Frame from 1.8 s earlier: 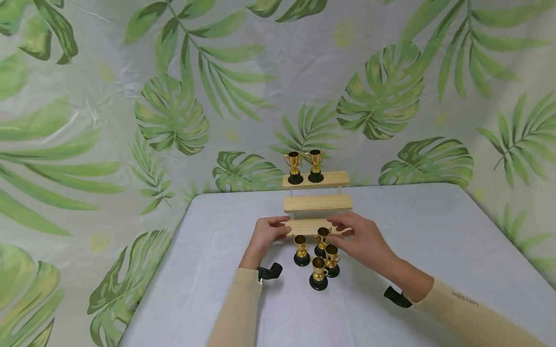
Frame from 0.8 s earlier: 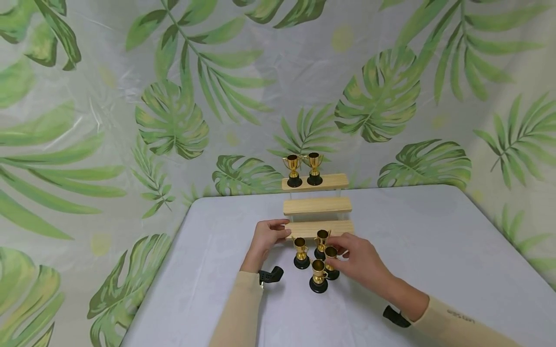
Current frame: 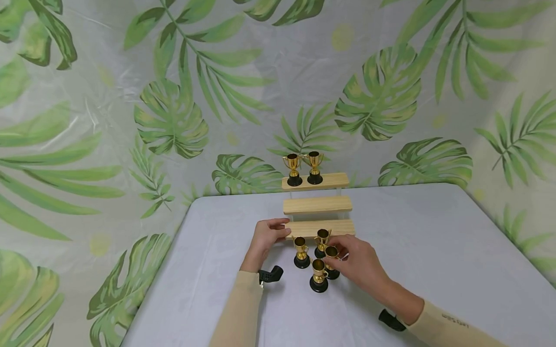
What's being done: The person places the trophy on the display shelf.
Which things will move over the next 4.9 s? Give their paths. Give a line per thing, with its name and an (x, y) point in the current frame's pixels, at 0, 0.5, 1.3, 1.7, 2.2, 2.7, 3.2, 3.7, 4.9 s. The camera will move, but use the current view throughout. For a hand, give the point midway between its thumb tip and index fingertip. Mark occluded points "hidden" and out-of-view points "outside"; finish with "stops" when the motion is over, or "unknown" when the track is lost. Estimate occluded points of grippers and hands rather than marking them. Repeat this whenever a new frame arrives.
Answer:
small gold trophy with black base: (332, 263) (332, 263) (331, 264) (333, 265) (338, 266) (343, 266) (347, 260) (350, 253) (352, 228)
right hand: (328, 253) (329, 254) (329, 254) (331, 253) (335, 253) (341, 253) (347, 247) (351, 238) (352, 220)

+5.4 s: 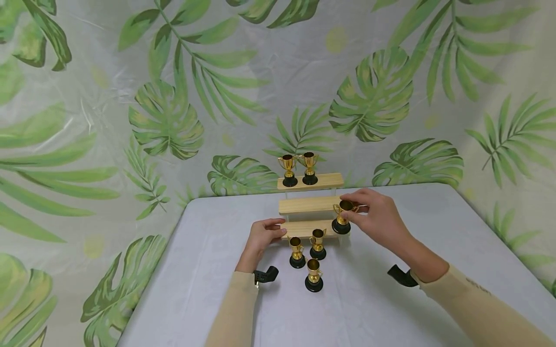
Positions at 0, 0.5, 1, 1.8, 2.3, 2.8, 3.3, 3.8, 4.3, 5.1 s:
small gold trophy with black base: (343, 217) (341, 208) (339, 200) (335, 188) (332, 182) (331, 174) (330, 168) stops
right hand: (344, 207) (341, 198) (340, 189) (335, 178) (332, 170) (331, 162) (330, 156) stops

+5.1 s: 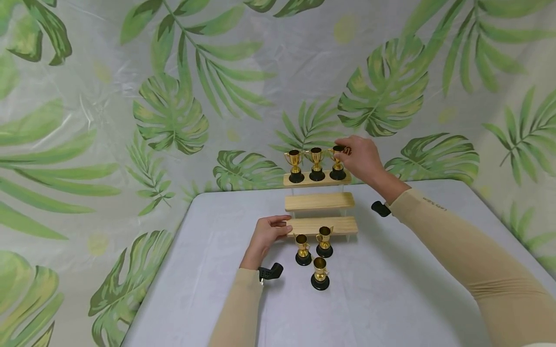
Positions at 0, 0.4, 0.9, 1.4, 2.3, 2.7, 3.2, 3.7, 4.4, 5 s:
right hand: (338, 150) (337, 148) (342, 147) (346, 153) (339, 188) (335, 202) (330, 218) (327, 229) (326, 234) (326, 234)

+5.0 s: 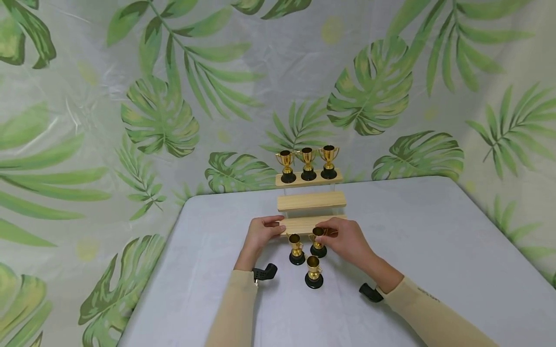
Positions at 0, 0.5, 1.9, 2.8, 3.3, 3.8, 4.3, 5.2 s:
small gold trophy with black base: (319, 242) (318, 242) (319, 242) (323, 238) (321, 232) (317, 221) (312, 212) (306, 199)
right hand: (319, 233) (318, 233) (320, 232) (323, 228) (322, 222) (318, 212) (313, 202) (307, 188)

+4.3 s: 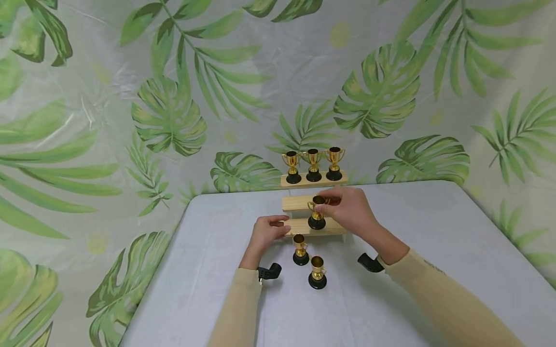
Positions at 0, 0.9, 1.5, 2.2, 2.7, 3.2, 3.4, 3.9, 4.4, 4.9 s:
small gold trophy with black base: (317, 213) (311, 200) (308, 195) (305, 191) stops
right hand: (319, 202) (312, 189) (308, 183) (305, 180) (305, 179) (304, 179) (304, 179) (305, 178) stops

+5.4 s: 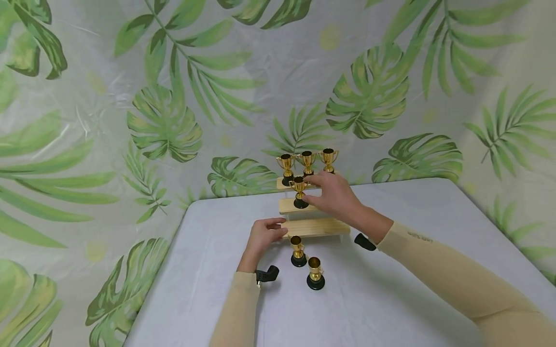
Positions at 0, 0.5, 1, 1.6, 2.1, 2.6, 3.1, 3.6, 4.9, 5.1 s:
right hand: (307, 190) (309, 205) (312, 222) (314, 241) (317, 258) (315, 264) (313, 265) (315, 266) (316, 262) (318, 260)

